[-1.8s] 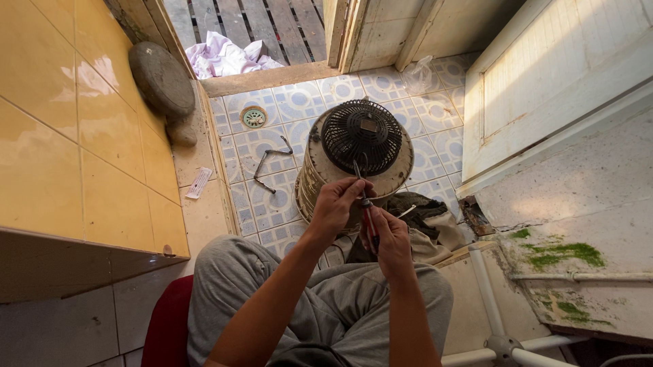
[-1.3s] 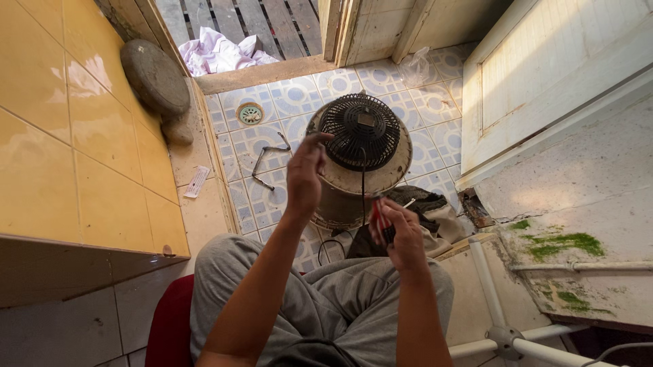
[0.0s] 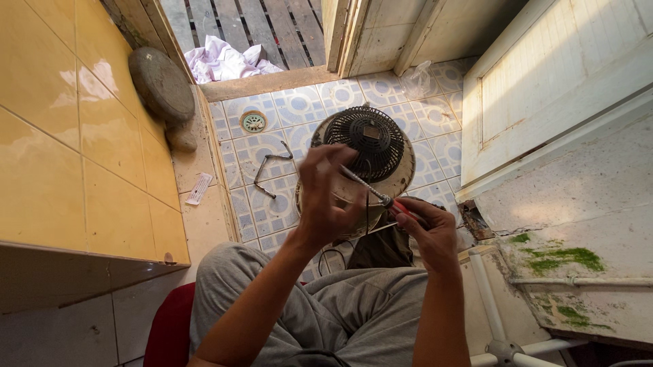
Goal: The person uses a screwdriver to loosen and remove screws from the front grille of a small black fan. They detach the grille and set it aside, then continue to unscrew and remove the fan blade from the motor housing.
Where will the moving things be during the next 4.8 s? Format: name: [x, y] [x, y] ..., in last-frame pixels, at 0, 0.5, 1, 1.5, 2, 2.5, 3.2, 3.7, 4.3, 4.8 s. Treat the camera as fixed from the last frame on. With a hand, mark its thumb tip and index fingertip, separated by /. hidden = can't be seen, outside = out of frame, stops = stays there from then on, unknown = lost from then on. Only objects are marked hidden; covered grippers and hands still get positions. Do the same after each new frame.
small black fan: [364, 144] [364, 144] [364, 148] [371, 127] [378, 148] [371, 155] [364, 161] [380, 153] [367, 148] [359, 140]
red-handled screwdriver: [387, 201] [384, 204] [405, 154] [419, 152] [459, 165] [442, 168] [446, 170] [463, 171] [459, 164] [446, 142]
left hand: [363, 182]/[349, 154] [368, 180]/[368, 175] [352, 145]/[322, 159] [377, 151]/[340, 123] [387, 186]/[395, 180] [385, 203]/[381, 187] [353, 158]/[336, 131] [369, 160]/[350, 132] [373, 151]/[357, 131] [363, 144]/[350, 130]
right hand: [397, 217]/[399, 199] [393, 215]/[387, 204] [394, 157]/[398, 174] [407, 158]/[401, 158] [434, 166]/[434, 170] [412, 162]/[410, 165] [404, 176]/[419, 180] [413, 175]/[434, 178] [428, 170]/[433, 175] [444, 159]/[450, 154]

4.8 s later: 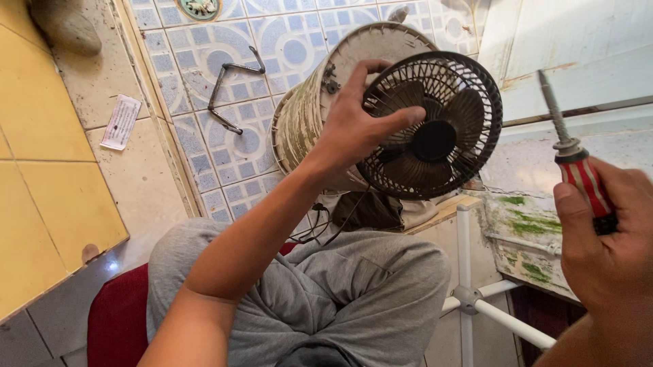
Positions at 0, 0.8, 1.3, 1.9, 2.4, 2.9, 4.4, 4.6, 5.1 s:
small black fan: [428, 125] [430, 140] [425, 134] [424, 133] [424, 134] [425, 139] [430, 144] stops
red-handled screwdriver: [570, 153] [538, 121] [509, 89] [504, 75] [488, 84] [481, 104] [580, 101] [580, 113] [505, 93]
left hand: [420, 117]/[391, 69] [421, 141]/[387, 84] [421, 138]/[382, 83] [420, 138]/[381, 86] [426, 149]/[378, 79] [427, 155]/[383, 82] [427, 164]/[398, 79] stops
right hand: [557, 185]/[567, 175] [557, 162]/[580, 127] [513, 111]/[535, 71] [509, 98]/[534, 56] [495, 112]/[517, 77] [490, 128]/[499, 91] [596, 108]/[607, 47] [587, 97]/[560, 85] [500, 108]/[534, 113]

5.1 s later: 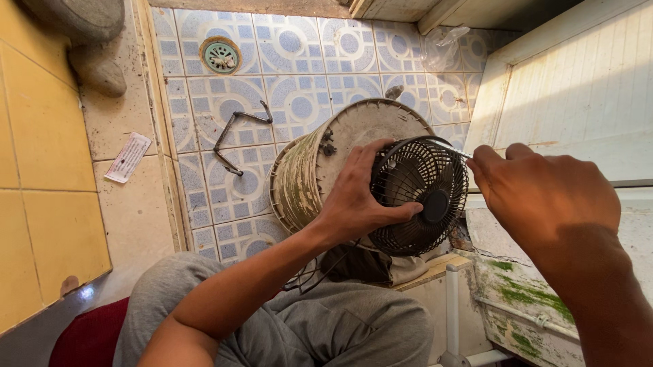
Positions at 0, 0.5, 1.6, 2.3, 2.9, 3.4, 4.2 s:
small black fan: [417, 196] [417, 196] [419, 197] [424, 202] [429, 206] [432, 212] [423, 175]
red-handled screwdriver: [477, 160] [473, 170] [481, 170] [494, 161] [500, 155] [513, 156] [510, 232]
left hand: [418, 214]/[390, 143] [419, 218]/[390, 143] [421, 227]/[396, 145] [419, 233]/[405, 147] [419, 241]/[410, 152] [412, 247]/[422, 158] [390, 196]/[375, 123]
right hand: [474, 172]/[501, 177] [479, 183]/[492, 176] [477, 181]/[499, 174] [490, 177]/[509, 167] [499, 166]/[523, 167] [517, 165]/[532, 163] [486, 219]/[476, 214]

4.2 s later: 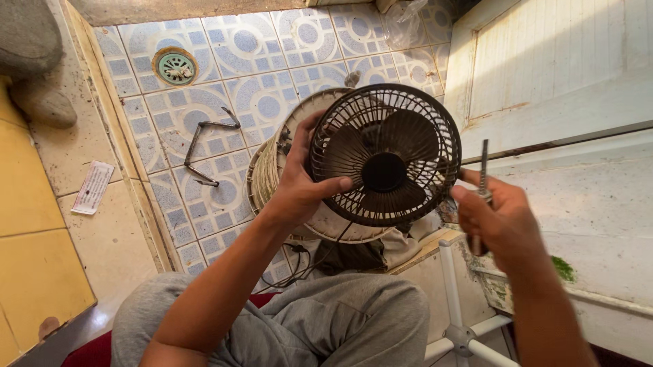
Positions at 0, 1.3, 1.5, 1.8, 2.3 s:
red-handled screwdriver: [483, 198] [476, 132] [465, 132] [462, 119] [467, 133]
left hand: [352, 183]/[330, 109] [374, 182]/[343, 143] [374, 182]/[340, 147] [374, 180]/[339, 142] [380, 189]/[339, 137]
right hand: [457, 189]/[449, 185] [474, 148]/[470, 121] [463, 141]/[460, 121] [463, 133]/[468, 114] [459, 148]/[466, 124]

